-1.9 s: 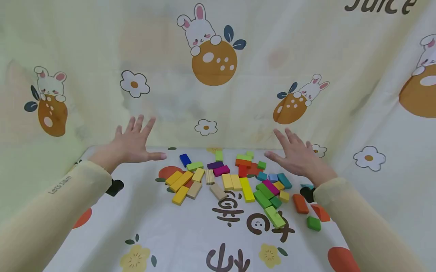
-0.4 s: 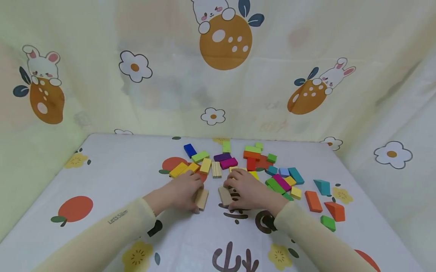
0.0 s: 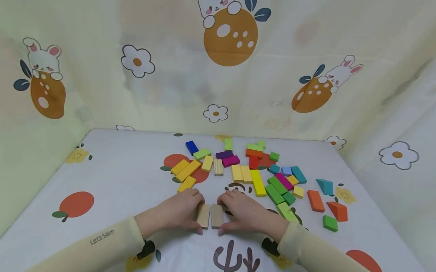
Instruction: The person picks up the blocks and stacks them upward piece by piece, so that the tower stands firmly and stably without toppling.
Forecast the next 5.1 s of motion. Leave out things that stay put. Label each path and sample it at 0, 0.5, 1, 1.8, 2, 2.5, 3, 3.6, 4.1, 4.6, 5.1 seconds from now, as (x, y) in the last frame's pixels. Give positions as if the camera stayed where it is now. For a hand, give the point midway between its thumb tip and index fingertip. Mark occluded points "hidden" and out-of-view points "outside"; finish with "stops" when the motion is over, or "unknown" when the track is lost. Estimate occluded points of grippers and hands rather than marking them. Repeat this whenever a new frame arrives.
pale yellow block: (208, 163) (208, 163) (208, 163) (208, 164) (208, 164) (207, 167) (190, 188) (187, 215) (196, 217) (201, 216) (202, 216)
striped-grain wooden block: (219, 167) (219, 167) (219, 167) (218, 168) (218, 168) (218, 168) (218, 169) (230, 211) (228, 218) (232, 218) (232, 218)
left hand: (211, 216) (212, 216) (212, 216) (216, 165) (218, 164) (217, 167) (201, 189) (199, 216) (210, 217) (216, 217) (216, 217)
right hand: (224, 215) (223, 215) (223, 216) (227, 171) (226, 168) (225, 168) (224, 169) (235, 210) (228, 217) (231, 218) (231, 218)

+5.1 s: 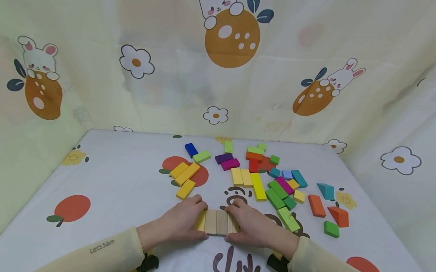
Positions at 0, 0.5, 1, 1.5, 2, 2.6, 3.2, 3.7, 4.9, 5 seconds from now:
golden yellow block: (185, 189) (185, 189) (185, 189) (185, 190) (207, 198) (206, 203) (206, 204) hidden (207, 206) (207, 206)
left hand: (216, 222) (215, 221) (209, 220) (209, 221) (209, 217) stops
right hand: (231, 223) (230, 222) (218, 192) (196, 186) (218, 196) (218, 201) (219, 202) unknown

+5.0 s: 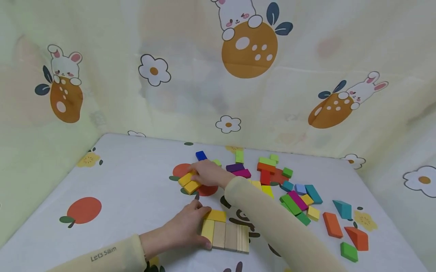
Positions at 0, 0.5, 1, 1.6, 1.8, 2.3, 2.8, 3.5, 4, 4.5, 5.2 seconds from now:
golden yellow block: (187, 178) (186, 177) (199, 175) (242, 211) (241, 215) (238, 218) stops
magenta block: (243, 174) (243, 174) (243, 174) (243, 174) (243, 174) (243, 174) (243, 174) (243, 174) (243, 174) (241, 174) (254, 190)
right hand: (197, 173) (200, 175) (214, 175) (255, 212) (254, 215) (252, 218) (250, 218) (250, 200) (254, 170) (253, 172) (269, 191)

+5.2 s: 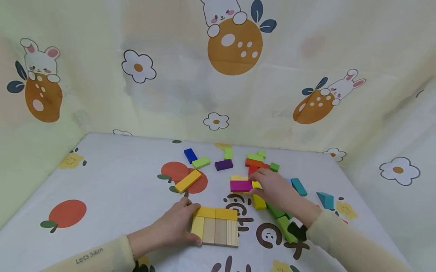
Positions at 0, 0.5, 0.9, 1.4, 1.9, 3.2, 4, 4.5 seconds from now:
magenta block: (241, 186) (217, 253) (202, 251) stops
dark purple block: (223, 165) (223, 165) (223, 165) (223, 165) (223, 165) (223, 165) (231, 185) (248, 250)
right hand: (256, 186) (234, 253) (219, 252) (219, 251) (220, 250) (233, 164) (244, 186) (262, 250)

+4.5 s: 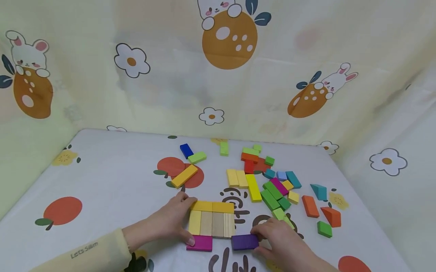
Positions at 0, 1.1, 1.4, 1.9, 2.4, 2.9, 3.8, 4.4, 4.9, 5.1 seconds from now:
dark purple block: (245, 242) (225, 244) stops
light green block: (198, 157) (198, 157) (198, 157) (198, 157) (198, 157) (198, 157) (200, 163) (207, 177) stops
right hand: (258, 241) (238, 245) (238, 245) (237, 246) (241, 225) (226, 169) (214, 164) (220, 181) (218, 178) (218, 178)

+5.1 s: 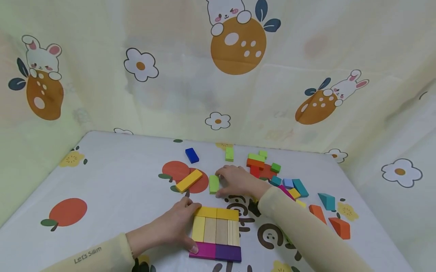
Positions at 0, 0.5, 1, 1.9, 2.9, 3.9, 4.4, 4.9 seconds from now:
light green block: (214, 184) (214, 196) (206, 226) stops
dark blue block: (191, 155) (191, 155) (191, 155) (191, 155) (191, 155) (202, 156) (213, 164) (214, 169)
right hand: (223, 183) (223, 195) (214, 224) (214, 226) (215, 196) (207, 164) (220, 164) (223, 168)

